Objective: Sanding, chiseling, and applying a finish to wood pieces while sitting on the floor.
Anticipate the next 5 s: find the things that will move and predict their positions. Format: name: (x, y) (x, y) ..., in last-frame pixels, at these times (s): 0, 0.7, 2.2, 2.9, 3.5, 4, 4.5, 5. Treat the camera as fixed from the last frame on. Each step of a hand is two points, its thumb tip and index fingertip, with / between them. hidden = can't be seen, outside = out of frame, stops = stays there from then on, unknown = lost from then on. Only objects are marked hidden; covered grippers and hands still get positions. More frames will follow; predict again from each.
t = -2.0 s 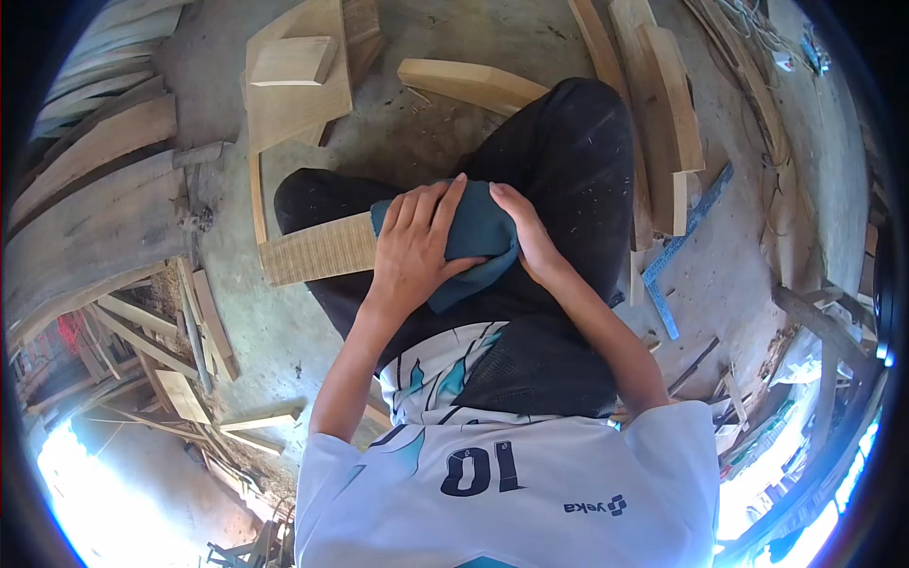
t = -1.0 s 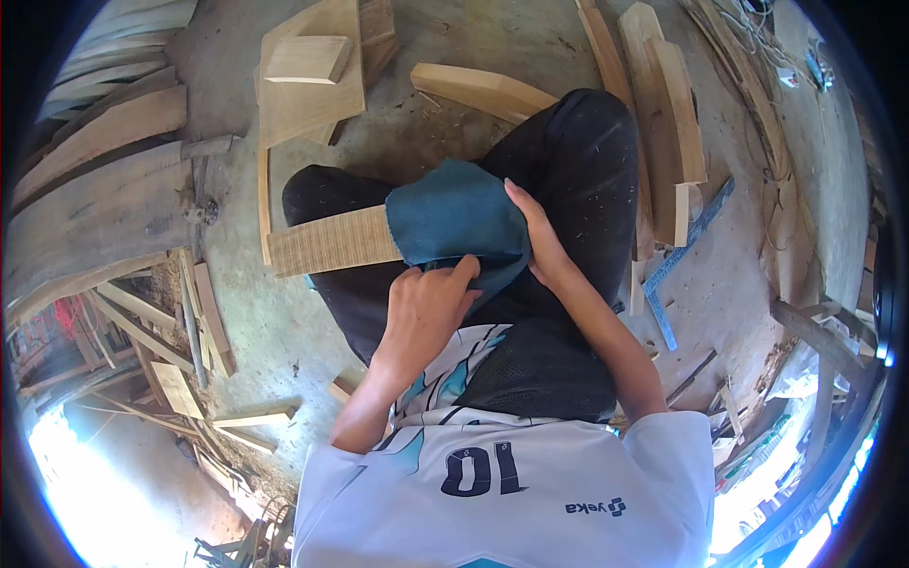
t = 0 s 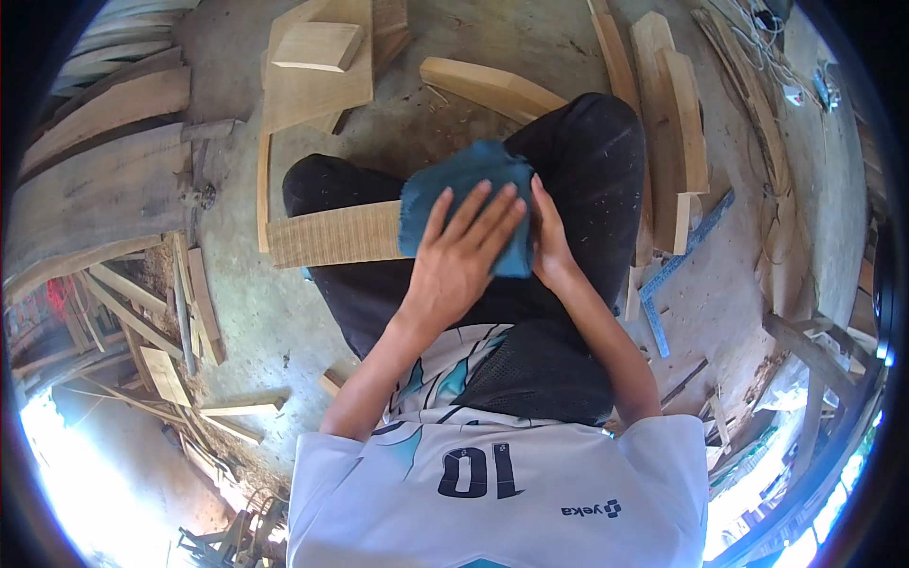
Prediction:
curved wooden block: (392, 231) (397, 225) (373, 219) (383, 209) (411, 213) (407, 221) (398, 221) (381, 216)
teal cloth: (466, 206) (300, 216) (451, 210) (429, 207) (328, 195) (339, 215) (474, 188) (473, 213)
left hand: (488, 257)/(519, 205) (279, 261)/(275, 235) (499, 274)/(498, 219) (431, 238)/(410, 177) (326, 191)/(303, 181) (395, 223)/(356, 193) (544, 260)/(541, 204) (455, 265)/(420, 214)
right hand: (546, 176)/(507, 180) (508, 194)/(495, 177) (520, 192)/(493, 201) (504, 193)/(490, 217) (506, 218)/(506, 209) (528, 186)/(489, 209) (568, 185)/(510, 183) (537, 185)/(503, 178)

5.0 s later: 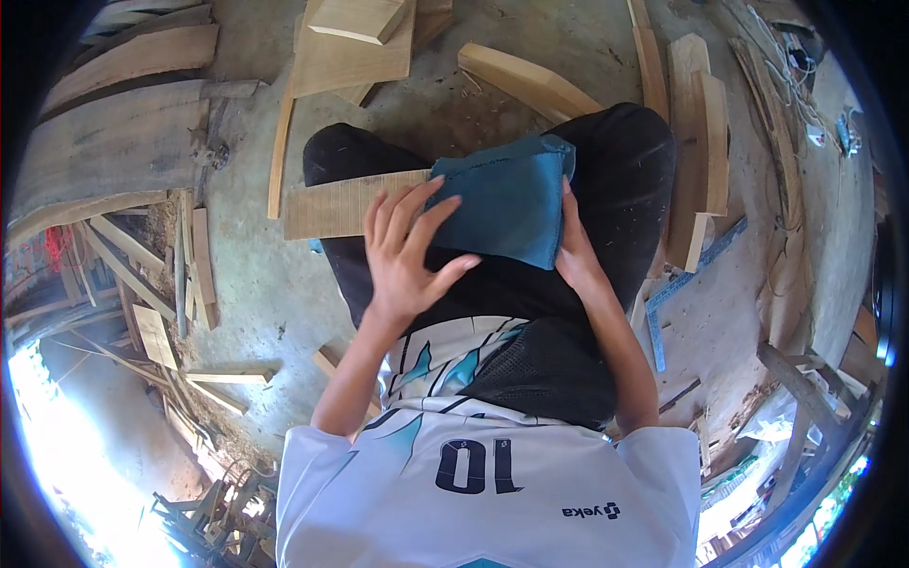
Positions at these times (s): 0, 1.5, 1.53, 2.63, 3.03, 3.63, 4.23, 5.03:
curved wooden block: (405, 193) (427, 201) (426, 199) (324, 44) (491, 78) (515, 92) (614, 140) (527, 150)
teal cloth: (503, 202) (333, 203) (333, 205) (308, 145) (455, 108) (242, 287) (307, 232) (307, 232)
wide chisel with wooden handle: hidden hidden hidden hidden hidden (342, 352) (391, 295) (260, 330)
left hand: (478, 252)/(449, 195) (323, 153)/(293, 127) (330, 162)/(302, 130) (312, 218)/(294, 36) (473, 120)/(442, 34) (212, 278)/(229, 262) (372, 253)/(352, 255) (246, 328)/(238, 312)
right hand: (567, 183)/(531, 172) (520, 224)/(532, 162) (519, 221)/(530, 163) (330, 180)/outside (467, 112)/(490, 37) (509, 93)/(544, 45) (605, 155)/(654, 120) (501, 180)/(547, 119)

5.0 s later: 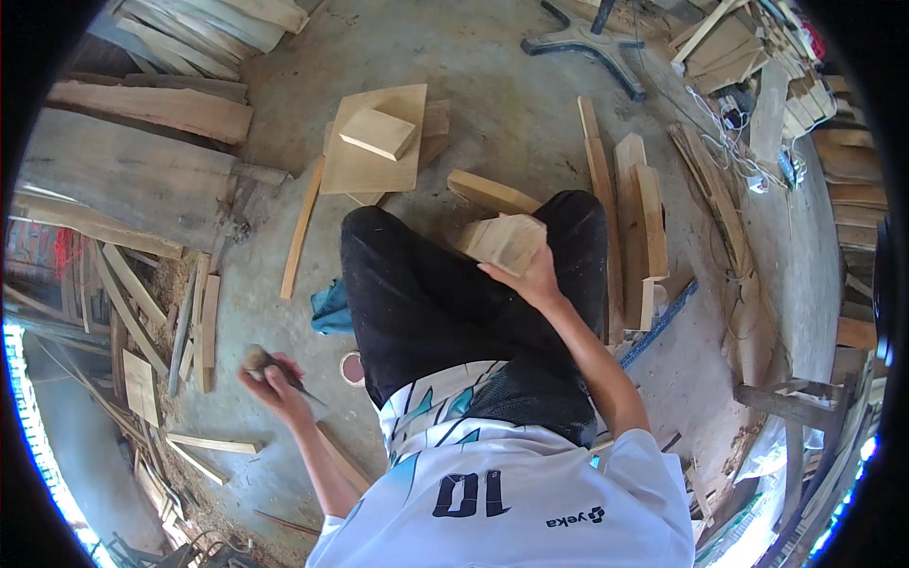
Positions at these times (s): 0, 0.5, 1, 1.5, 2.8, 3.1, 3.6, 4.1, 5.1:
curved wooden block: (503, 241) (509, 237) (521, 224) (509, 231) (444, 223) (435, 230) (432, 258) (445, 262) (447, 253)
wide chisel with wooden handle: (281, 373) (397, 279) (425, 271) (399, 281) (346, 316) (356, 325) (385, 336) stops
left hand: (273, 365)/(263, 355) (255, 340)/(323, 300) (377, 292)/(380, 263) (339, 288)/(289, 292) (370, 323)/(361, 301) (364, 316)/(375, 327) (384, 327)/(388, 355) (397, 324)/(396, 355) (397, 325)/(396, 356)
right hand: (485, 265)/(516, 218) (468, 252)/(516, 212) (476, 238)/(534, 208) (472, 247)/(516, 209) (456, 242)/(443, 198) (459, 220)/(437, 203) (455, 212)/(429, 242) (471, 211)/(438, 244) (460, 208)/(439, 233)

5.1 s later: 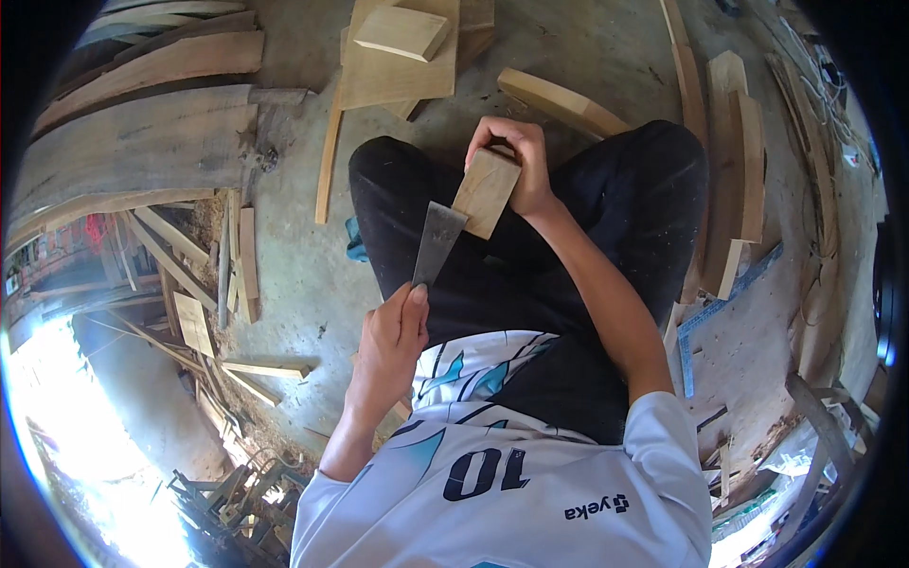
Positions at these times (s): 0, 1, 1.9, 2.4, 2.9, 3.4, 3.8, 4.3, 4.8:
curved wooden block: (486, 193) (489, 196) (483, 196) (477, 217) stops
right hand: (500, 134)/(477, 162) (503, 134)/(477, 166) (486, 139)/(467, 171) (481, 147)/(464, 180) (486, 144)/(466, 175) (484, 146)/(468, 178) (480, 146)/(466, 180) stops

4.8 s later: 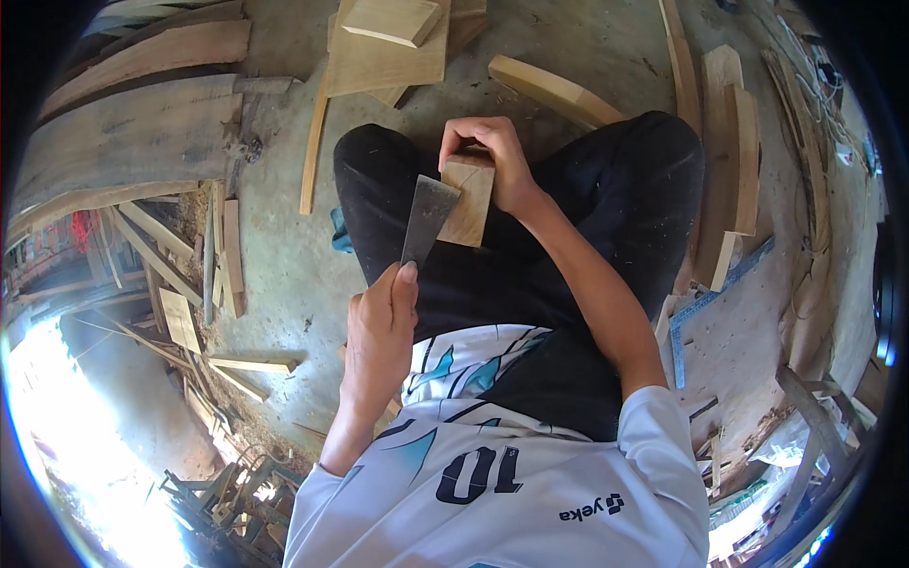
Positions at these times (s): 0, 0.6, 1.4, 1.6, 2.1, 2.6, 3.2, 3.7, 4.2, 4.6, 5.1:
curved wooden block: (467, 202) (467, 202) (471, 194) (471, 198) (464, 214) (464, 212) (464, 215) (468, 203) (463, 220) (468, 212) (469, 224)
right hand: (469, 135)/(454, 166) (469, 133)/(452, 165) (461, 140)/(452, 168) (470, 133)/(452, 169) (465, 139)/(449, 175) (459, 145)/(447, 177) (456, 145)/(448, 177) (460, 143)/(450, 173) (457, 149)/(448, 179) (459, 151)/(449, 179) (461, 155)/(452, 183)

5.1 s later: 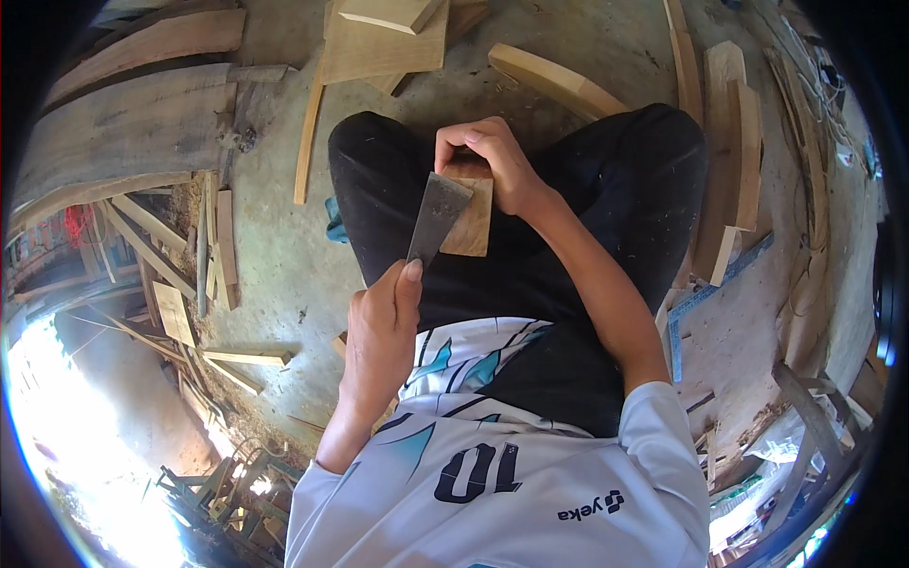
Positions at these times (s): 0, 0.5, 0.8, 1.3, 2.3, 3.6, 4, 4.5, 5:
curved wooden block: (472, 212) (472, 205) (472, 203) (475, 207) (473, 206) (437, 179) (454, 191) (461, 132) (510, 143)
wide chisel with wooden handle: (413, 264) (415, 259) (413, 261) (416, 268) (422, 280) (430, 264) (441, 267) (453, 260) (485, 255)
left hand: (410, 265)/(410, 302) (412, 265)/(408, 298) (409, 265)/(407, 300) (413, 265)/(411, 302) (421, 273)/(415, 305) (424, 262)/(432, 307) (438, 264)/(440, 306) (446, 255)/(452, 303) (480, 257)/(476, 292)
right hand: (465, 140)/(454, 170) (466, 136)/(455, 164) (470, 130)/(455, 165) (470, 136)/(457, 167) (465, 140)/(450, 174) (481, 131)/(469, 148) (441, 117)/(423, 174) (508, 95)/(455, 94) (507, 93)/(490, 115)

